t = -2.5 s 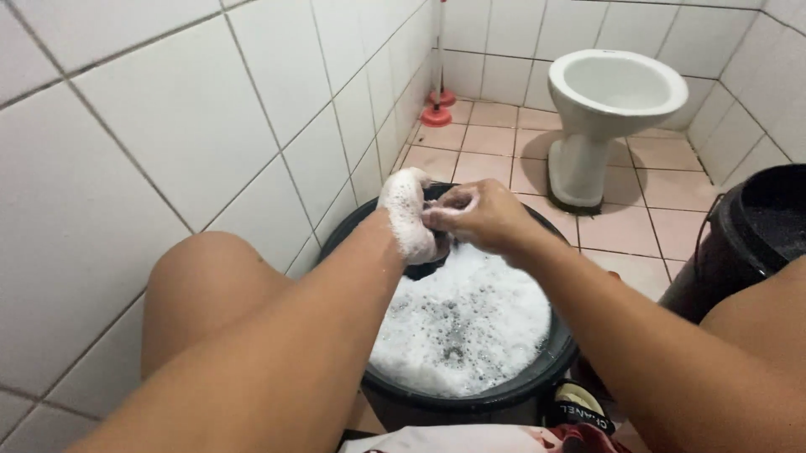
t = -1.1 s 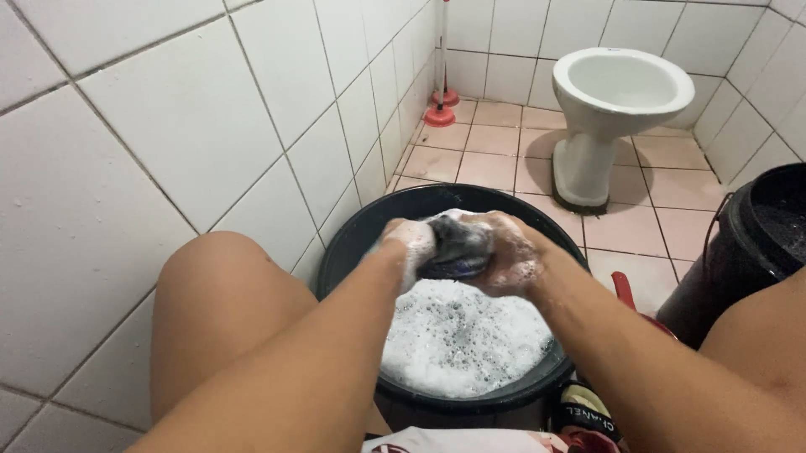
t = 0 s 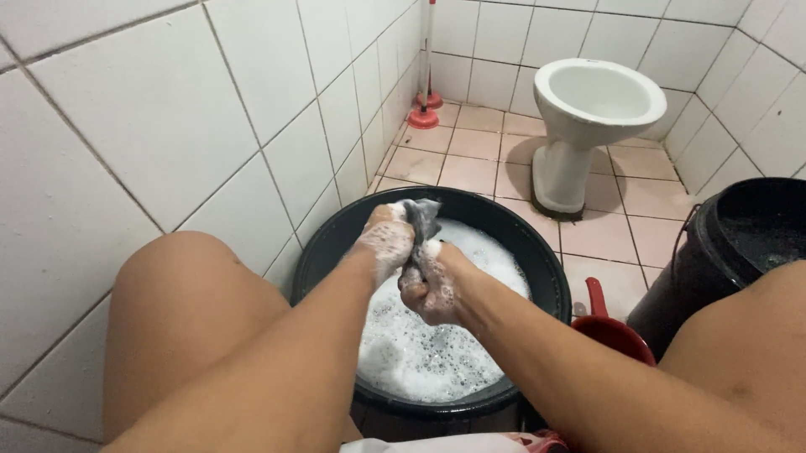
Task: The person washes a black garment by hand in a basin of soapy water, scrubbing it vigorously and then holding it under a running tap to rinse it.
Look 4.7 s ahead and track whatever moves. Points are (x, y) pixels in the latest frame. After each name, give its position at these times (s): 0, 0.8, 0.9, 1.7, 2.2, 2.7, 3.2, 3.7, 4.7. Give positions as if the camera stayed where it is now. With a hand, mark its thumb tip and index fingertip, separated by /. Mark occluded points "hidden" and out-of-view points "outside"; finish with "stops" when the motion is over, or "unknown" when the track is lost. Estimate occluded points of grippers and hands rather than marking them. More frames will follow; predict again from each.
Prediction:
black sock: (422, 229) (415, 256) (412, 251) (423, 232) (422, 215) (458, 205) (421, 223) (458, 165) (409, 205)
left hand: (434, 214)/(432, 215) (407, 214)/(431, 230) (411, 213)/(438, 228) (388, 200)/(406, 205) (435, 187)/(456, 183) (420, 165)/(449, 175) (367, 150)/(393, 166) (415, 169)/(431, 193) (431, 165)/(439, 173)
right hand: (409, 249)/(417, 257) (451, 249)/(444, 243) (450, 253)/(441, 248) (475, 218)/(479, 224) (457, 156)/(440, 175) (491, 171)/(497, 193) (459, 232)/(471, 235) (456, 133)/(461, 150) (421, 139)/(422, 159)

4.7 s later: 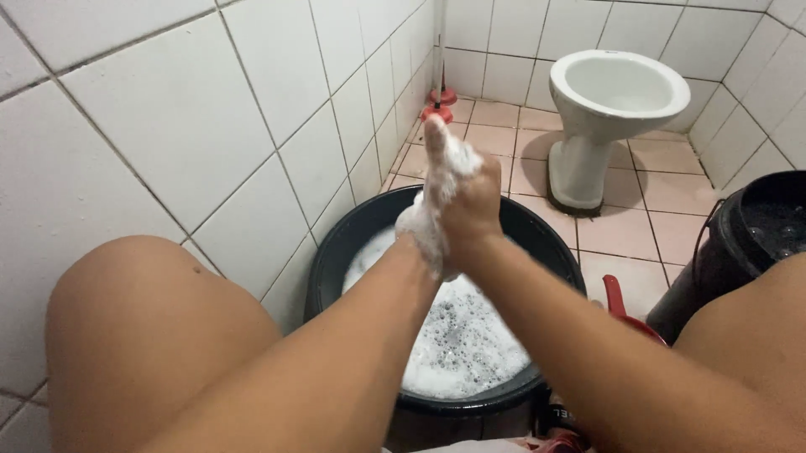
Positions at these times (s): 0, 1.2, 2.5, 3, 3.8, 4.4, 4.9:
black sock: (435, 201) (462, 201) (450, 198) (466, 212) (440, 182) (457, 184) (445, 207)
left hand: (458, 162)/(465, 170) (478, 147)/(464, 184) (427, 163)/(419, 172) (462, 160)/(468, 184) (413, 164)/(437, 162) (424, 145)/(447, 146) (407, 158)/(414, 184)
right hand: (450, 136)/(450, 156) (460, 221)/(464, 211) (456, 189)/(455, 197) (456, 157)/(463, 164) (452, 124)/(451, 145) (460, 163)/(453, 171) (466, 134)/(465, 147)

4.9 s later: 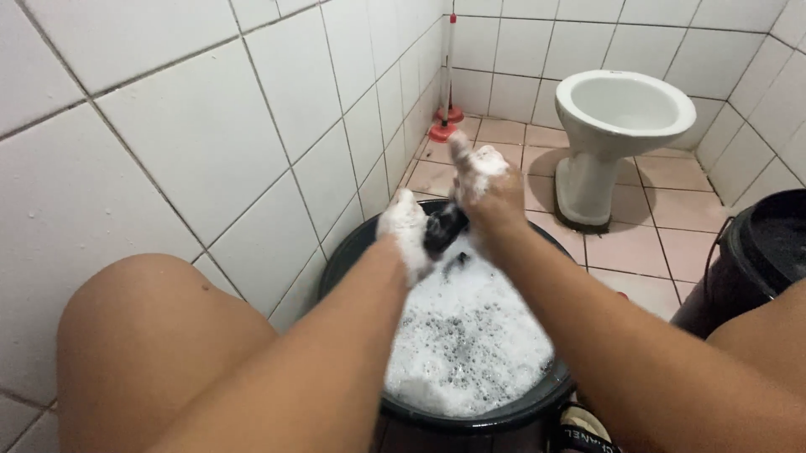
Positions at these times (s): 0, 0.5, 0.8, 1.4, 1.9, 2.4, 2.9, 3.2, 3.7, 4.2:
black sock: (443, 226) (411, 216) (432, 207) (408, 171) (406, 195) (465, 203) (470, 236) (437, 195) (457, 193) (462, 212)
left hand: (405, 179)/(413, 204) (381, 150)/(387, 201) (410, 185)/(436, 194) (422, 134)/(437, 161) (368, 173)/(387, 178) (453, 175)/(467, 182) (486, 188)/(481, 208) (413, 155)/(412, 167) (436, 166)/(444, 172) (464, 192)/(461, 202)
right hand: (461, 156)/(461, 168) (441, 229)/(452, 228) (454, 132)/(446, 165) (383, 113)/(408, 134) (434, 210)/(433, 193) (450, 152)/(449, 155) (481, 150)/(487, 174) (463, 210)/(476, 217) (481, 125)/(467, 128) (491, 126)/(491, 151)

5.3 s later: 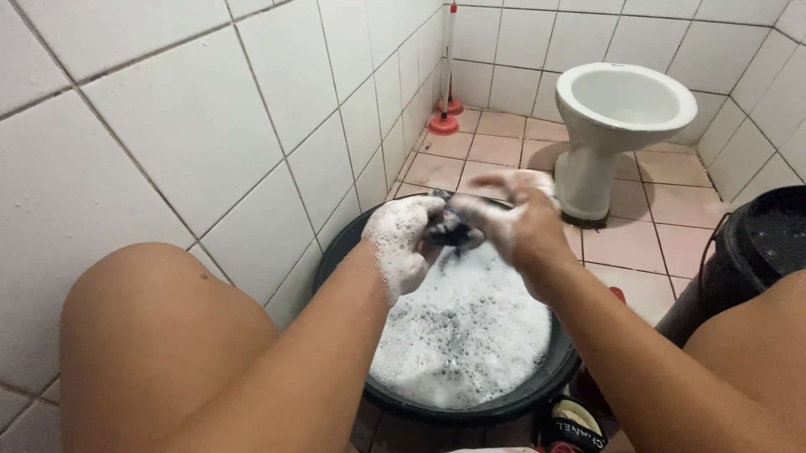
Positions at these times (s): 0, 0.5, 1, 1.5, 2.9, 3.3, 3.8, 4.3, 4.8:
black sock: (448, 224) (469, 225) (477, 224) (467, 223) (464, 208) (441, 203) (444, 197) (443, 201) (469, 214)
left hand: (436, 198)/(441, 201) (457, 220)/(453, 216) (454, 192)/(454, 191) (455, 224)/(461, 218) (455, 169)/(464, 176) (459, 151)/(467, 163) (459, 131)/(457, 153) (468, 156)/(445, 175) (449, 180)/(457, 203)
right hand: (462, 211)/(475, 190) (479, 202)/(475, 210) (496, 206)/(473, 203) (461, 193)/(451, 216) (473, 177)/(470, 181) (462, 159)/(464, 161) (446, 178)/(442, 170) (449, 182)/(447, 181) (473, 193)/(466, 197)

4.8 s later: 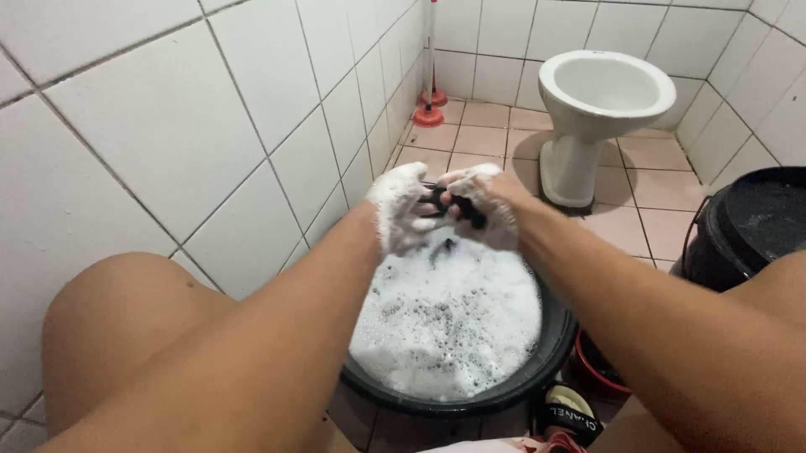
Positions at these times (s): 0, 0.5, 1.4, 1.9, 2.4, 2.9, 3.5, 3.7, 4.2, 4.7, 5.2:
black sock: (453, 204) (484, 215) (551, 245) (645, 289) (608, 344) stops
black sock: hidden hidden hidden hidden hidden hidden (419, 235) (419, 235) (419, 235) (407, 186) (411, 221)
left hand: (431, 170)/(440, 193) (429, 193)/(435, 219) (540, 221)/(542, 236) (642, 222)/(625, 234) (646, 208)/(627, 219) (504, 167)/(494, 177) (382, 183)/(380, 196) (384, 197)/(375, 207) (403, 207)/(395, 211) (417, 204)/(411, 204) (406, 220)/(408, 222)
right hand: (455, 182)/(449, 187) (470, 171)/(480, 191) (573, 221)/(568, 220) (662, 254)/(678, 247) (715, 224)/(710, 231) (560, 176)/(561, 180) (455, 174)/(459, 182) (441, 183)/(446, 189) (429, 205)/(434, 205) (417, 202)/(426, 200) (460, 304)/(468, 305)

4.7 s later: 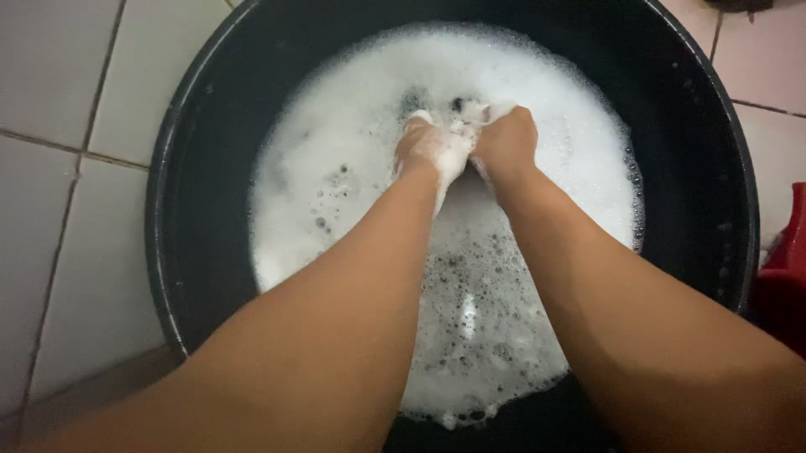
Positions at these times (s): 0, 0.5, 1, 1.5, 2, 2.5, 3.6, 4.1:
black sock: (458, 120) (452, 184) (427, 315) (426, 309) (449, 289) (479, 366) outside outside
left hand: (459, 127)/(447, 124) (435, 149)/(437, 152) (436, 318)/(434, 322) (430, 284)/(428, 288) (443, 256)/(443, 260) (493, 242)/(494, 247) (479, 330)/(496, 328) (442, 310)/(463, 285)
right hand: (461, 127)/(477, 123) (496, 274)/(506, 274) (457, 304)/(464, 302) (436, 298)/(446, 287) (474, 248)/(470, 246) (491, 256)/(470, 268) (671, 242)/(656, 253) (568, 278)/(555, 291)

